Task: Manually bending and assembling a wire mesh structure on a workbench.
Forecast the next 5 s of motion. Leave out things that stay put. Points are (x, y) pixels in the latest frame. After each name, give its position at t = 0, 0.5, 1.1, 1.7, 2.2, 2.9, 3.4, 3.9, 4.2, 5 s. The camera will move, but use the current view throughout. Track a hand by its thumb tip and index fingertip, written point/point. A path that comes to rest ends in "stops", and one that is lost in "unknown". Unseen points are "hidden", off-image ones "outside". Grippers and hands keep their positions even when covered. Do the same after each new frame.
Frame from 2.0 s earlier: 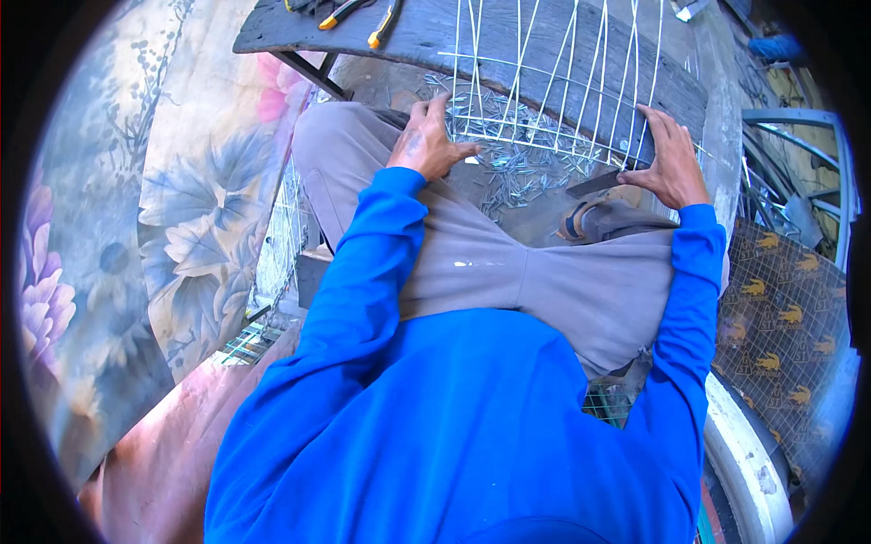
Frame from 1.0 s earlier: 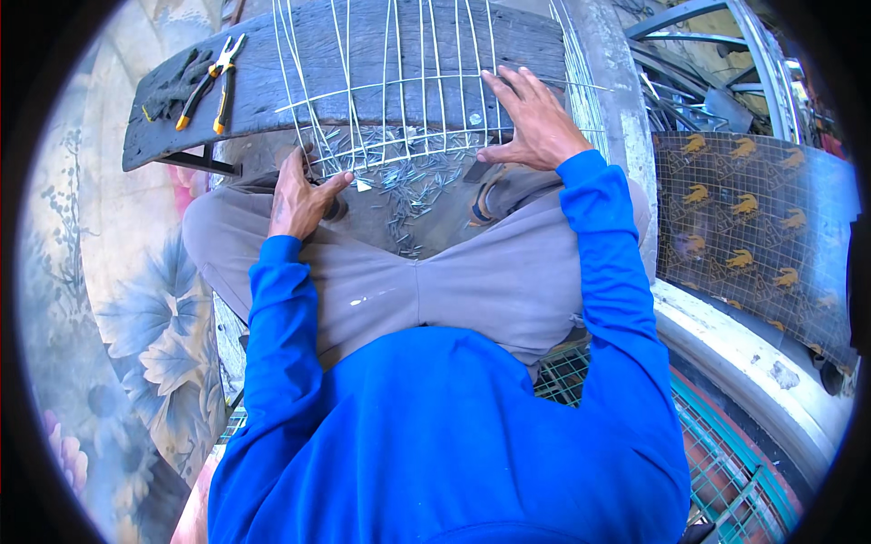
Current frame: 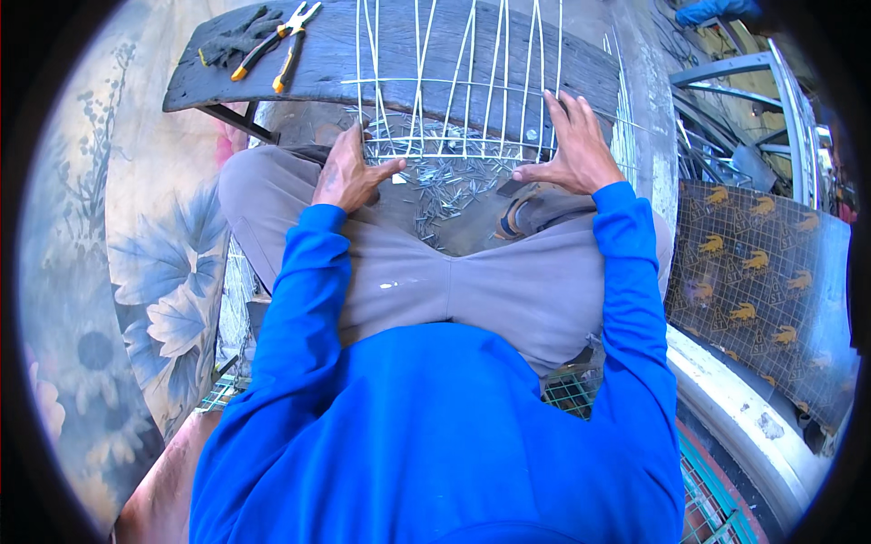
left hand: (402, 162)/(364, 125) (414, 121)/(350, 79) (429, 67)/(371, 23) (372, 103)/(347, 85) (411, 176)/(360, 139) (403, 176)/(374, 150) (406, 180)/(371, 145) (395, 67)/(389, 55) (390, 35)/(368, 28) (381, 42)/(366, 30)

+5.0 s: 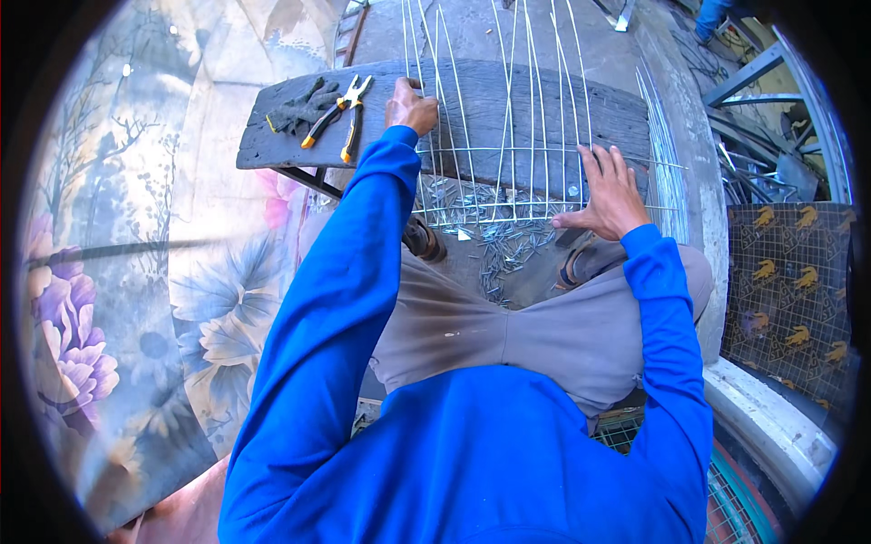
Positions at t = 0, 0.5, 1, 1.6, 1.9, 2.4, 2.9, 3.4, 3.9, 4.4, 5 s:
white wire mesh frame: (504, 128) (504, 126) (503, 126) (503, 129) (506, 131) (501, 130) (502, 131) (505, 139) stops
left hand: (431, 101)/(417, 90) (439, 97)/(426, 87) (440, 98)/(424, 80) (473, 114)/(452, 113) (469, 119)/(459, 115) (478, 129)/(470, 124) (517, 120)/(490, 115) (499, 110)/(485, 106) (477, 188)/(478, 172) (492, 229)/(488, 221) (495, 229)/(489, 223)

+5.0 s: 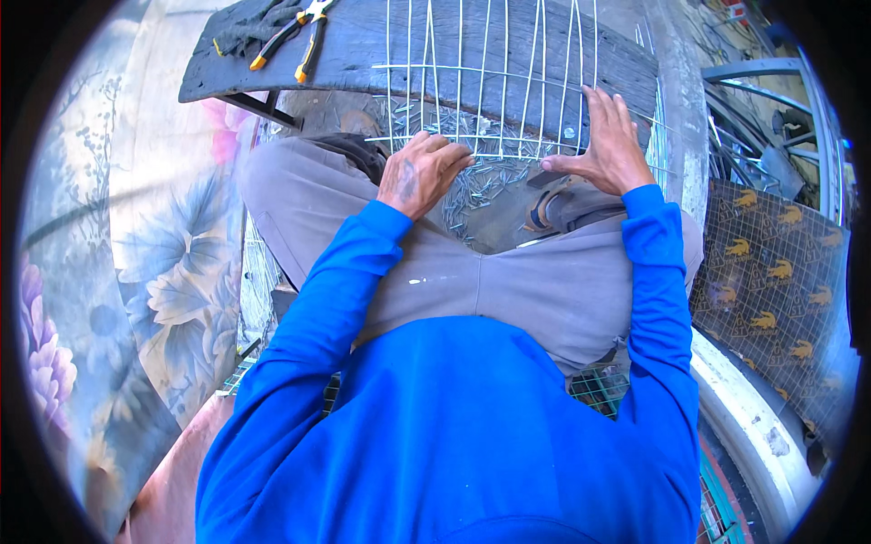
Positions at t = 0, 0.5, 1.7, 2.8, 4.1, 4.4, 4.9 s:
left hand: (470, 163)/(463, 156) (473, 163)/(463, 156) (442, 170)/(428, 138) (426, 166)/(390, 155) (457, 167)/(428, 151) (457, 162)/(428, 148) (455, 153)/(427, 139)

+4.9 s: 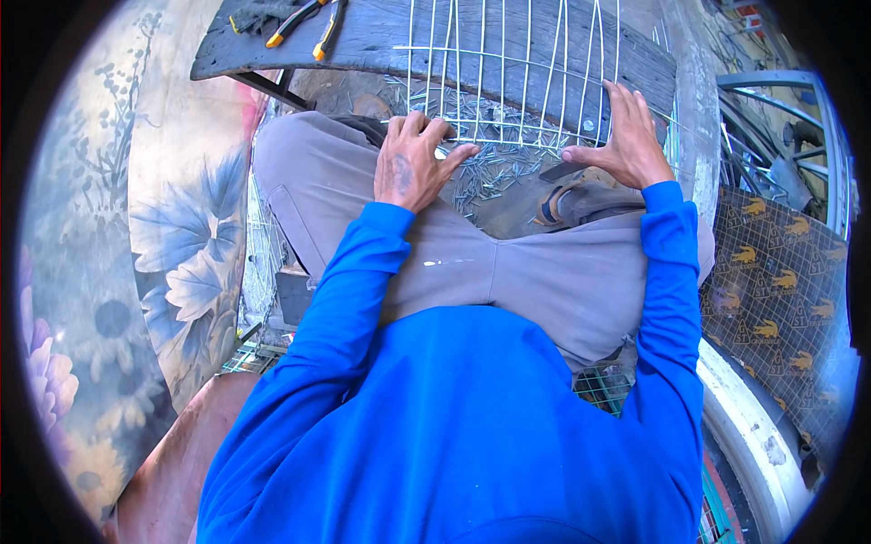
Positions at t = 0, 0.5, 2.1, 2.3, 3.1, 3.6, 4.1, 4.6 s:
left hand: (474, 150)/(447, 136) (488, 148)/(453, 106) (492, 160)/(502, 123) (484, 146)/(489, 120) (518, 41)/(505, 24) (502, 31)/(492, 12) (453, 103)/(447, 79) (454, 170)/(416, 114)

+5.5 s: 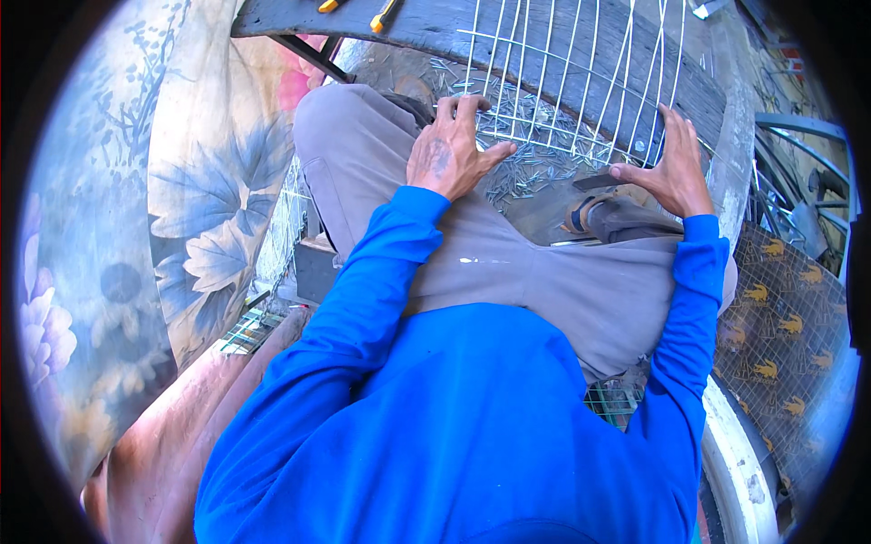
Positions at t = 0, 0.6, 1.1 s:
left hand: (511, 148)/(479, 106) (506, 143)/(484, 106) (504, 144)/(501, 126)

